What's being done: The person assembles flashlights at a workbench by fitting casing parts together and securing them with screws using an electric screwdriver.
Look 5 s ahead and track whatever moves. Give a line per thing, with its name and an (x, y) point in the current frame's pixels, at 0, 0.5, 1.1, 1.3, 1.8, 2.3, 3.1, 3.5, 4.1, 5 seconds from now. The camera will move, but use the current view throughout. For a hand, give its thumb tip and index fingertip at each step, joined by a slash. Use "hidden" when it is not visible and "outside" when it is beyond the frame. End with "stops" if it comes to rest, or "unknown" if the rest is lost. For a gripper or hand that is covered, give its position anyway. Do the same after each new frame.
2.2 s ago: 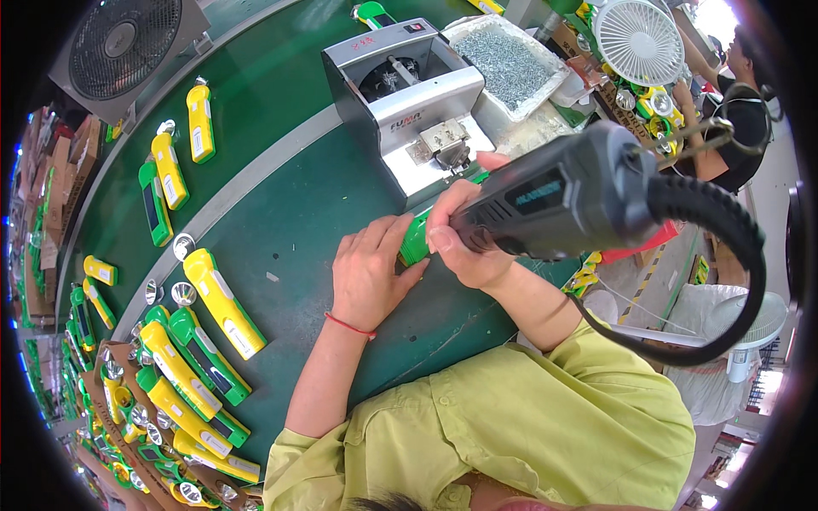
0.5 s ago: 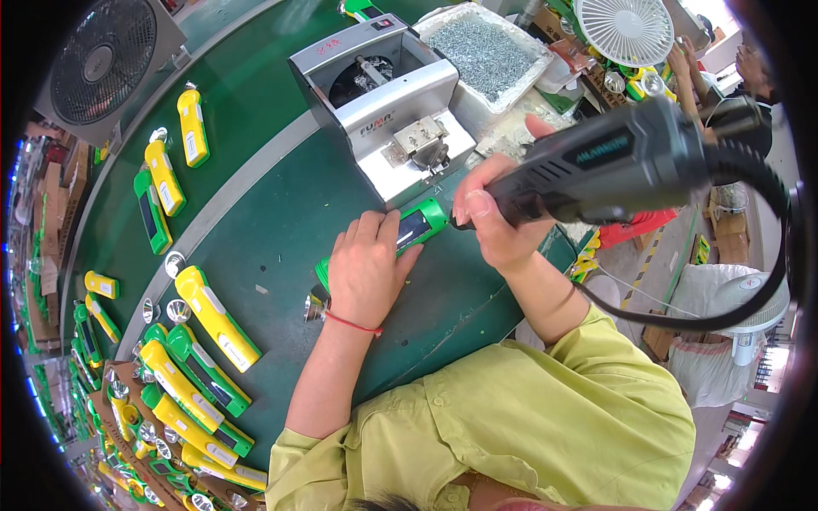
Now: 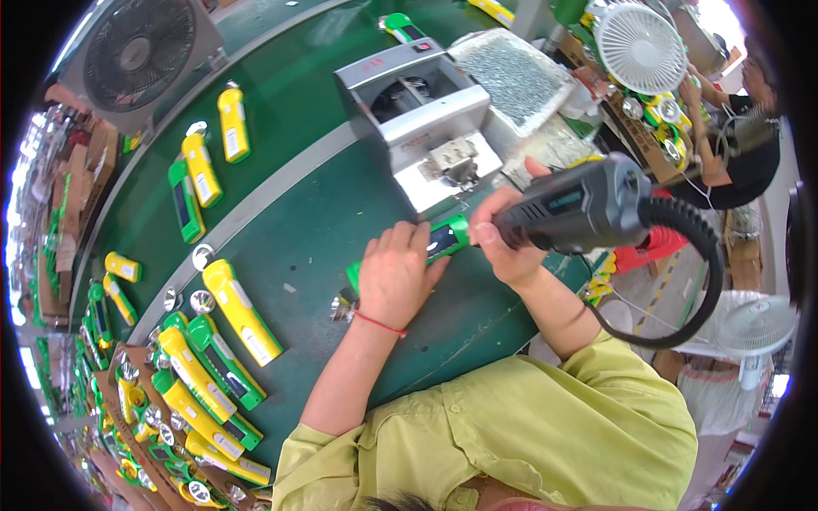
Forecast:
black electric screwdriver: (569, 208) (550, 203) (544, 196) (586, 200) (606, 168) (606, 80) (536, 109) (519, 137) (627, 102) (550, 115)
green and yellow flashlight: (409, 254) (406, 258) (381, 270) (286, 160) (371, 35) stops
green and yellow flashlight: (234, 123) (234, 123) (234, 123) (234, 123) (223, 115) (408, 282) (415, 275) (413, 276) (424, 266) (465, 250)
left hand: (436, 261)/(422, 225) (432, 264)/(422, 226) (392, 272)/(389, 240) (306, 181)/(319, 161) (234, 135)/(209, 125) (441, 284)/(443, 244) (458, 276)/(443, 242) (459, 275)/(441, 246) (469, 278)/(448, 235) (460, 275)/(435, 245)
right hand: (473, 220)/(521, 160) (469, 220)/(515, 165) (459, 232)/(511, 152) (482, 235)/(536, 140) (506, 192)/(555, 120) (491, 118)/(541, 72) (455, 179)/(484, 116) (450, 201)/(476, 135) (505, 136)/(531, 114) (443, 195)/(473, 145)

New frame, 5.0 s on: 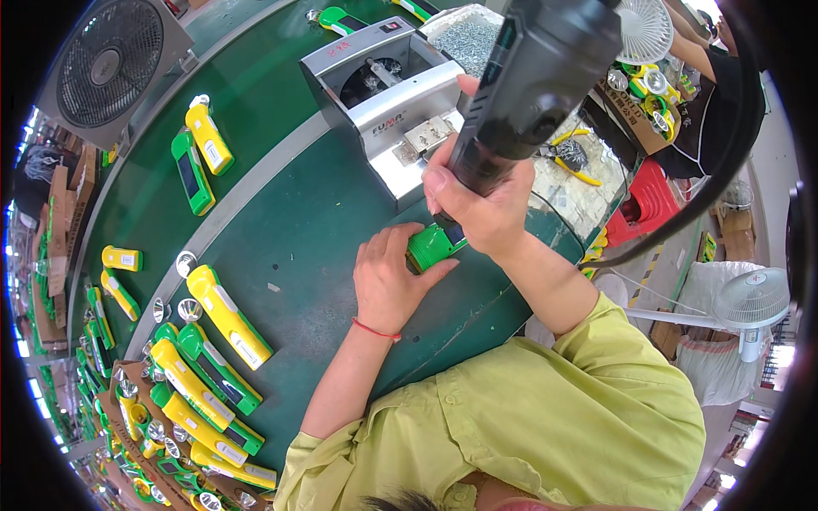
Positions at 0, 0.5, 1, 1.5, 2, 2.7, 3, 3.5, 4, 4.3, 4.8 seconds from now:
black electric screwdriver: (530, 89) (493, 123) (619, 76) (543, 52) (545, 158) (628, 135) (575, 49) (586, 107) (539, 155) (537, 161) (563, 189)
green and yellow flashlight: (450, 236) (464, 233) (419, 220) (425, 220) (426, 236) (417, 238) (398, 238) (396, 233) (390, 241) (390, 250) (241, 190)
left hand: (448, 262)/(419, 233) (445, 264)/(419, 233) (399, 261)/(372, 233) (403, 261)/(384, 227) (418, 258)/(403, 223) (388, 271)/(370, 236) (409, 261)/(392, 222) (414, 247)/(402, 213) (417, 248)/(407, 214) (419, 252)/(408, 213) (285, 192)/(294, 180)
right hand: (421, 181)/(450, 126) (415, 201)/(437, 117) (496, 104)/(540, 54) (442, 122)/(475, 47) (417, 223)/(454, 159) (485, 176)/(546, 89) (457, 102)/(488, 64) (467, 159)/(501, 116) (445, 197)/(462, 177) (451, 190)/(495, 131) (459, 242)/(497, 141)

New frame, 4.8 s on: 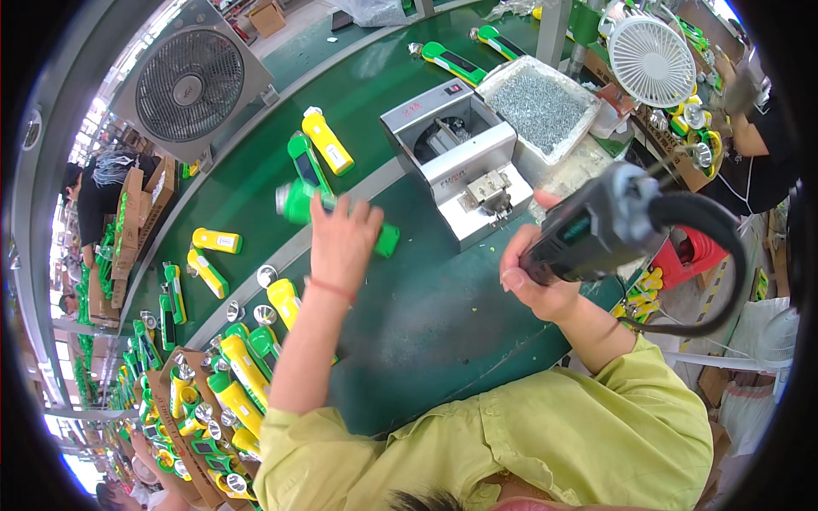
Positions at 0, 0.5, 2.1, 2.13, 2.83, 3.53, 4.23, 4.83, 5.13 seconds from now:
black electric screwdriver: (591, 227) (591, 204) (511, 167) (513, 171) (600, 100) (562, 111) (524, 152) (641, 158) (588, 111)
green and yellow flashlight: (339, 218) (412, 94) stops
green and yellow flashlight: (327, 142) (324, 136) (451, 292) (451, 291) (472, 277) (504, 260) (510, 257) (495, 258) (478, 257)
left hand: (366, 225)/(374, 216) (338, 157)/(316, 143) (497, 294)/(480, 269) (497, 294)/(480, 269) (483, 302)/(461, 266) (486, 303)/(469, 268) (496, 296)/(479, 259) (469, 296)/(457, 261) (451, 302)/(441, 266)
right hand: (506, 272)/(538, 190) (509, 245)/(549, 170) (471, 226)/(488, 198) (472, 228)/(488, 195) (510, 157)/(538, 125) (491, 174)/(512, 135) (465, 224)/(480, 178) (535, 187)/(576, 120) (499, 161)/(524, 135)

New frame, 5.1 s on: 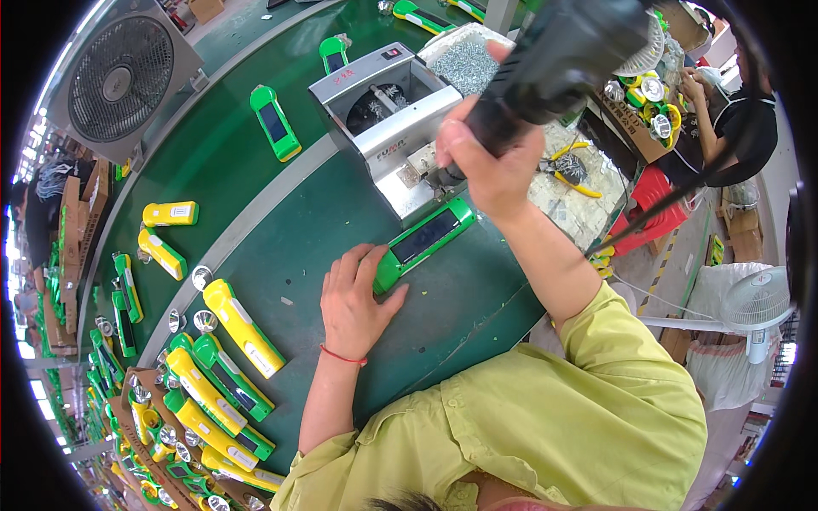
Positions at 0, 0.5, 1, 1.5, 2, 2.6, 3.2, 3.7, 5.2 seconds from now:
black electric screwdriver: (556, 74) (561, 152) (515, 202) (612, 148) (525, 69) (558, 134) (597, 181) (595, 162) (640, 204)
green and yellow flashlight: (423, 241) (428, 242) (425, 242) (417, 245) (399, 251) (396, 248) (406, 251) (396, 258) (391, 264)
left hand: (397, 288)/(382, 250) (411, 269)/(402, 235) (415, 269)/(404, 234) (388, 284)/(374, 248) (419, 267)/(408, 231) (413, 262)/(405, 227) (428, 265)/(419, 230) (407, 270)/(400, 238) (431, 247)/(446, 255)
right hand: (444, 130)/(476, 100) (431, 215)/(445, 193) (409, 246)/(437, 176) (484, 186)/(530, 114) (430, 137)/(459, 83) (457, 186)/(492, 130) (496, 205)/(540, 131) (474, 196)/(527, 122) (499, 239)/(551, 136)

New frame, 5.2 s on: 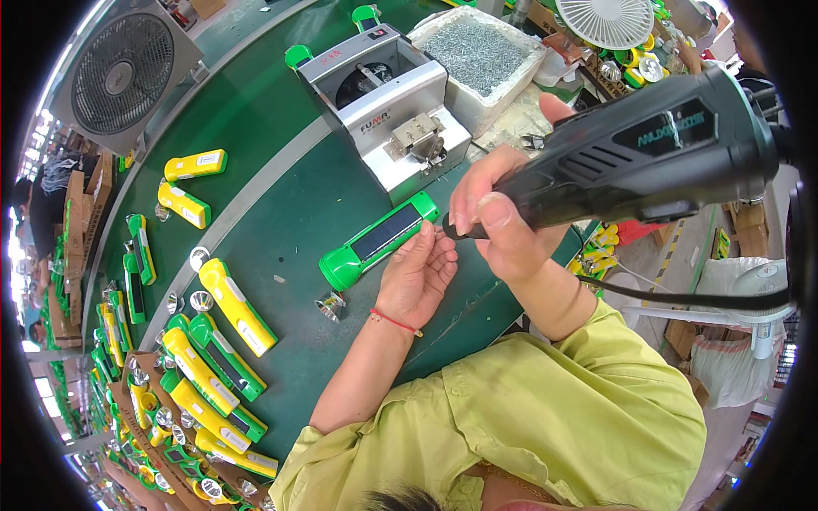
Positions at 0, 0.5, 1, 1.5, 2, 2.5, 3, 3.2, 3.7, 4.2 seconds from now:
black electric screwdriver: (626, 160) (615, 163) (592, 150) (521, 167) (494, 148) (463, 128) (607, 82) (608, 129) (426, 170) (410, 164)
green and yellow flashlight: (380, 239) (380, 239) (380, 239) (378, 237) (380, 238) (375, 239) (362, 259) (354, 285) (383, 316) (387, 333)
left hand: (421, 222)/(436, 230) (422, 217)/(439, 230) (447, 247)/(442, 243) (410, 243)/(401, 220) (408, 245)/(404, 214) (402, 242)/(396, 206) (382, 251)/(361, 215) (377, 272)/(353, 226) (405, 318)/(364, 244) (403, 333)/(367, 263)
right hand: (476, 197)/(529, 97) (467, 202)/(518, 104) (468, 178)/(526, 97) (426, 195)/(470, 132) (422, 189)/(441, 154) (405, 192)/(429, 126) (484, 153)/(519, 107) (508, 209)/(544, 140) (398, 293)/(411, 198) (393, 306)/(374, 235)

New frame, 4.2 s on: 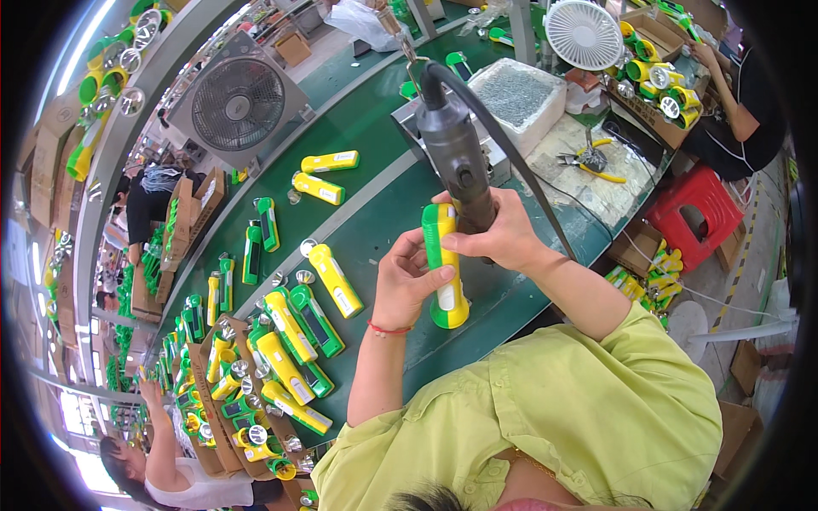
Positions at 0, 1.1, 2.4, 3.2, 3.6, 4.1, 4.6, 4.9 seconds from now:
black electric screwdriver: (456, 160) (587, 160) (557, 155) (569, 149) (551, 119) (502, 81) (468, 102) (529, 121)
green and yellow flashlight: (444, 266) (362, 115) (402, 92) stops
green and yellow flashlight: (330, 161) (330, 161) (330, 161) (364, 226) (369, 272) (422, 220) (461, 221) (463, 220)
green and yellow flashlight: (318, 188) (318, 188) (318, 188) (351, 248) (346, 292) (384, 243) stops
left hand: (455, 269)/(436, 228) (378, 127)/(388, 114) (291, 239)/(297, 186) (364, 245)/(383, 223) (366, 321)/(378, 269) (428, 263)/(440, 229) (501, 252)/(484, 224) (503, 248)/(481, 224)
right hand: (448, 244)/(439, 202) (545, 197)/(550, 153) (512, 195)/(511, 150) (522, 189)/(532, 136) (526, 171)/(526, 149) (460, 131)/(476, 82) (450, 125)/(459, 86) (484, 164)/(502, 125)

